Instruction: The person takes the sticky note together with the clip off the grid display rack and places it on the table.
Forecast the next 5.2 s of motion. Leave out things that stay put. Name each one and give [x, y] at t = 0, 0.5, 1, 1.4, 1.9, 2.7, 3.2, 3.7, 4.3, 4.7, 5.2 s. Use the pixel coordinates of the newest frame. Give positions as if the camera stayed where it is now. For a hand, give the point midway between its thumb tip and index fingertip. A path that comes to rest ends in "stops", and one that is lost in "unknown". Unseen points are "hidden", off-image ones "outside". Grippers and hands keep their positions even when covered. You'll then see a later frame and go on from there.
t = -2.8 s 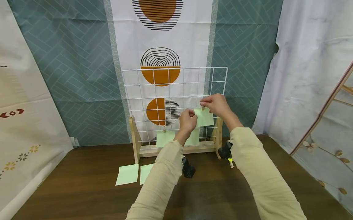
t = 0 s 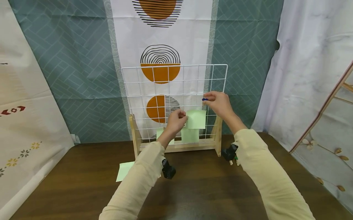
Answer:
light green sticky note: [196, 119] [192, 125] [186, 130] [181, 138] [176, 144] [172, 151] [173, 160] [172, 164] [171, 167] stops
wooden clip with blue heart: [204, 102] [206, 104] [209, 108] [214, 115] [217, 120] [227, 133] [235, 142] [239, 152] [243, 160] stops
left hand: [186, 116] [180, 122] [174, 129] [169, 137] [165, 143] [160, 151] [161, 158] [161, 163] stops
right hand: [202, 99] [203, 102] [207, 105] [212, 113] [216, 118] [226, 130] [233, 140] [237, 150] [241, 158] stops

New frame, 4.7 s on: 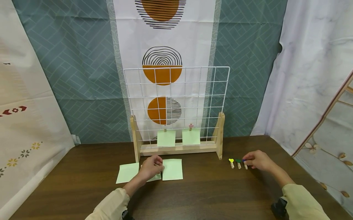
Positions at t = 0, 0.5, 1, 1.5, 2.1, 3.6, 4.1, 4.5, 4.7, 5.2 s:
left hand: [162, 166] [161, 167] [161, 167] [158, 165] [148, 156] [157, 138] stops
right hand: [243, 162] [244, 162] [243, 157] [240, 151] [219, 145] [167, 131] [165, 126] stops

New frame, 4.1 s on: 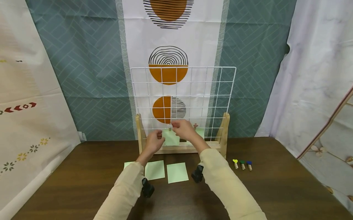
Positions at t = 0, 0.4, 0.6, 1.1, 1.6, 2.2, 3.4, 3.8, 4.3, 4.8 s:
wooden clip with white heart: [170, 128] [170, 128] [170, 128] [170, 128] [170, 128] [170, 127] [170, 125] [173, 125] [176, 124] [182, 125]
right hand: [170, 125] [167, 125] [167, 125] [167, 124] [168, 124] [168, 124] [168, 121] [170, 121] [174, 120] [180, 124]

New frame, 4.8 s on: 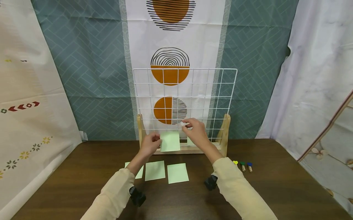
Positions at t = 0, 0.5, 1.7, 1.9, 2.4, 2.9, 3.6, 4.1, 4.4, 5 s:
light green sticky note: [170, 141] [171, 145] [182, 161] [186, 164] [194, 165] [200, 169] stops
wooden clip with white heart: [183, 126] [194, 127] [236, 148] [241, 152] [249, 158] [253, 161] [255, 167] stops
left hand: [160, 140] [160, 143] [170, 159] [174, 162] [182, 165] [189, 166] [191, 167] [189, 166] stops
right hand: [181, 124] [191, 125] [234, 145] [239, 150] [247, 156] [251, 158] [254, 165] stops

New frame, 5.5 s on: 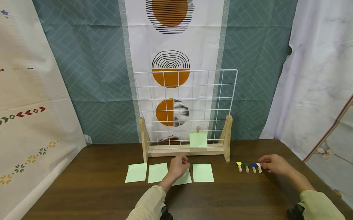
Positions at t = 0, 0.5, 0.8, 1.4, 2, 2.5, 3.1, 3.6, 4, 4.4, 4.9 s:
left hand: [187, 164] [178, 160] [172, 156] [174, 147] [184, 142] [188, 137] stops
right hand: [260, 165] [259, 162] [255, 155] [237, 146] [218, 138] [206, 130] [199, 126] [196, 125] stops

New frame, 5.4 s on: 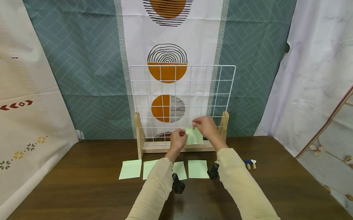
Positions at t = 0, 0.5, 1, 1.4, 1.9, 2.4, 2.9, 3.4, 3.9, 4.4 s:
light green sticky note: [194, 136] [194, 136] [194, 136] [194, 136] [194, 135] [192, 137] [193, 139] [199, 146] [205, 156] [215, 162]
wooden clip with pink heart: [194, 125] [193, 125] [194, 125] [194, 123] [196, 122] [200, 124] [206, 130] [220, 137] [236, 144] [249, 153]
left hand: [185, 134] [186, 134] [186, 134] [186, 134] [183, 134] [182, 135] [182, 139] [186, 146] [193, 154] [203, 160]
right hand: [191, 123] [189, 123] [191, 122] [192, 120] [193, 119] [196, 121] [204, 128] [218, 134] [234, 141] [247, 151]

